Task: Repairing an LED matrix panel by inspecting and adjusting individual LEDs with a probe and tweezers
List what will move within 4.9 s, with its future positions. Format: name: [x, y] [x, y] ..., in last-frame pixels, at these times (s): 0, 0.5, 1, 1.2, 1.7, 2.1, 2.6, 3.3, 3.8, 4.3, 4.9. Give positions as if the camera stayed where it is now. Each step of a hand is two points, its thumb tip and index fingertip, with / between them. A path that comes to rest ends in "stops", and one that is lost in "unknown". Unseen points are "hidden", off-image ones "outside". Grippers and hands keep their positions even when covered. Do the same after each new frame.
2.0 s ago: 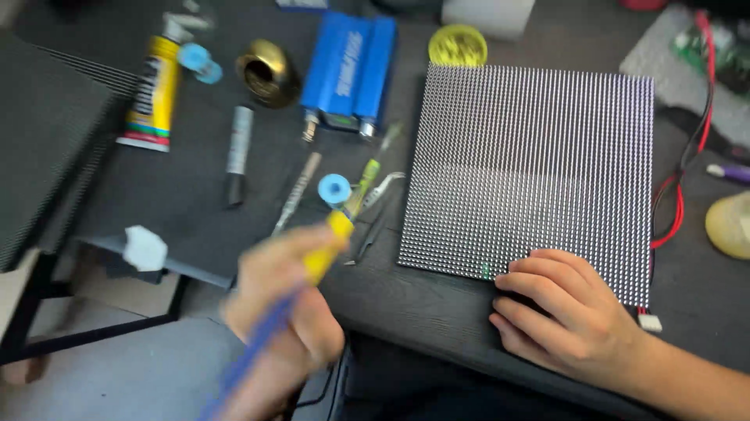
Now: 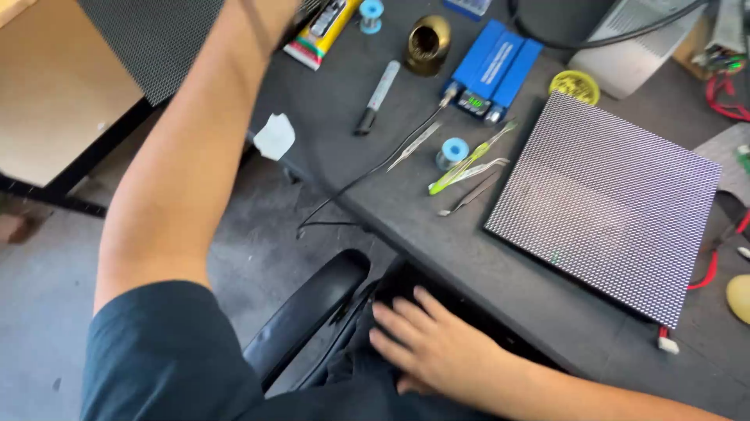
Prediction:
curved silver perforated tweezers: [473, 171] [473, 171] [473, 171] [473, 171] [473, 171] [480, 163] [489, 153] [539, 240] [533, 252] [515, 248] [510, 265]
green toothbrush: [475, 156] [475, 156] [475, 156] [475, 156] [475, 156] [475, 156] [478, 161] [455, 162] stops
right hand: [402, 393]/[374, 336] [436, 381]/[442, 363] [528, 399]/[523, 387] [530, 408]/[518, 392] [528, 394]/[525, 360] [539, 311]/[557, 275] [554, 308]/[573, 283] [553, 290]/[570, 265] [560, 289]/[573, 271] [554, 272]/[572, 246] [544, 270]/[564, 225]

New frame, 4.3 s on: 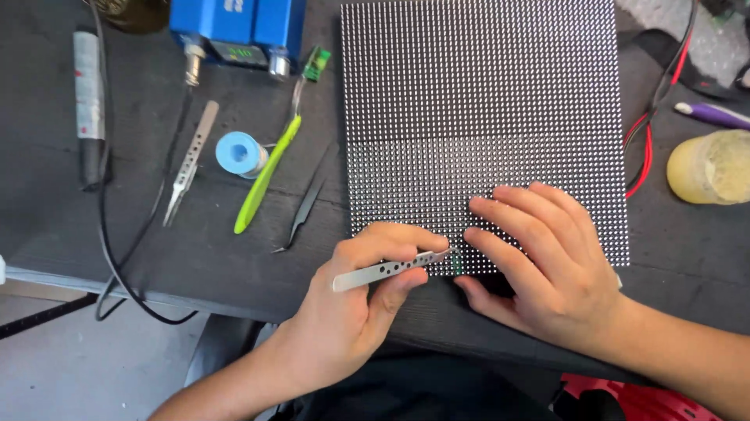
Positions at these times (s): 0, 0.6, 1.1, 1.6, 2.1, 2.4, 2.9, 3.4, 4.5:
curved silver perforated tweezers: [393, 268] [399, 278] [410, 277] [405, 279] [403, 279] [403, 278] [401, 276] [411, 283] [481, 279]
square LED matrix panel: [484, 138] [484, 138] [484, 138] [484, 138] [484, 138] [484, 138] [484, 138] [484, 138] [502, 138]
left hand: [413, 278]/[407, 253] [427, 271]/[424, 258] [429, 269]/[432, 260] [423, 264]/[429, 259] [425, 264]/[425, 259] [420, 261]/[425, 260] [419, 261]/[422, 259] [440, 272]/[438, 239] [487, 288]/[486, 255]
right hand: [458, 276]/[471, 231] [446, 271]/[454, 191] [451, 272]/[457, 188] [446, 271]/[452, 189] [445, 266]/[450, 189] [443, 264]/[449, 188] [440, 265]/[446, 190] [442, 268]/[450, 190] [464, 282]/[468, 192]

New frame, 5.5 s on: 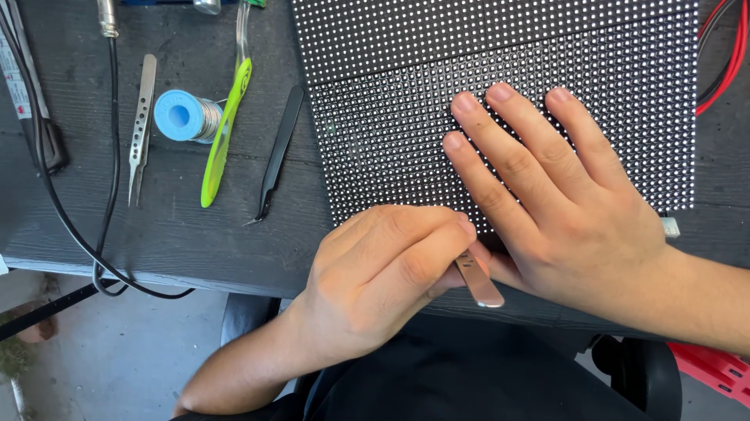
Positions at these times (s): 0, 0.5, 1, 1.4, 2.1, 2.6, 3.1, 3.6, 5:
curved silver perforated tweezers: [470, 267] [468, 264] [471, 264] [474, 268] [476, 272] [483, 275] [476, 284] [475, 290] [483, 286]
left hand: [473, 263]/[468, 232] [474, 265]/[466, 232] [476, 266]/[468, 231] [478, 272]/[467, 237] [478, 275]/[468, 242] [483, 279]/[478, 249] [489, 298]/[476, 281] [492, 313]/[485, 287] [498, 307]/[481, 297]
right hand: [449, 244]/[451, 137] [447, 241]/[448, 138] [450, 242]/[447, 138] [453, 244]/[448, 138] [453, 256]/[449, 139] [458, 259]/[457, 149] [467, 281]/[463, 169] outside unknown

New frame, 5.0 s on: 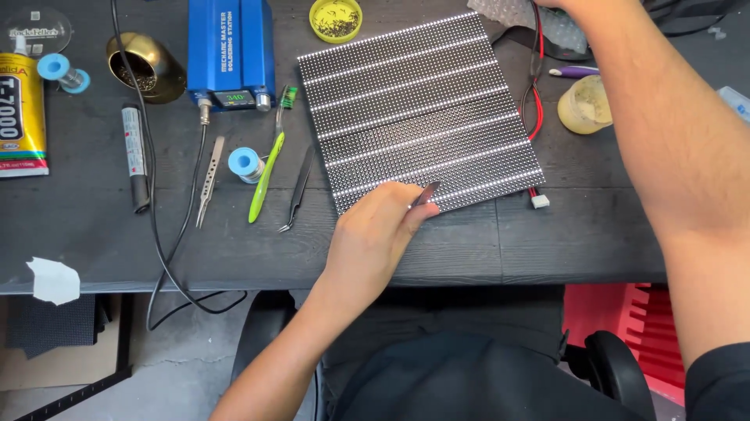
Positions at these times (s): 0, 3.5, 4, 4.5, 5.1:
curved silver perforated tweezers: [422, 196] [422, 199] [421, 196] [399, 201] [381, 201]
left hand: [432, 208]/[422, 202] [430, 212]/[417, 198] [428, 210]/[416, 198] [417, 203]/[410, 188] [399, 193]/[390, 182]

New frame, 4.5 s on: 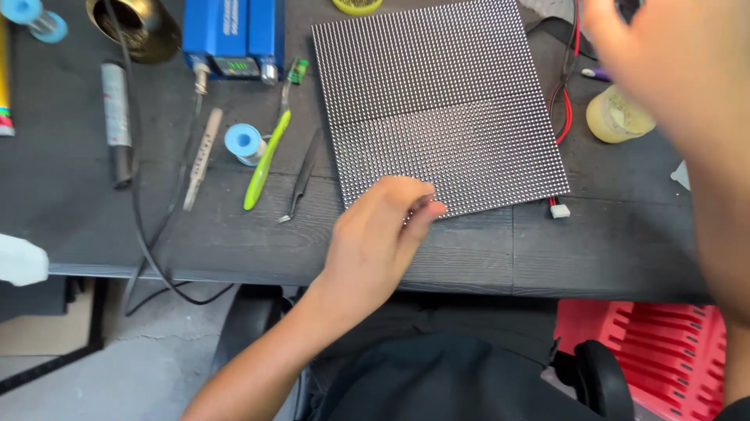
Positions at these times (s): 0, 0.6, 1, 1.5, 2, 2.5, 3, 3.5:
curved silver perforated tweezers: [417, 206] [395, 203] [393, 209] [393, 211] [391, 213] [390, 217] [388, 223] [387, 224]
left hand: [438, 209]/[431, 192] [416, 195]/[408, 182] [406, 194]/[409, 186] [404, 195]/[408, 191] stops

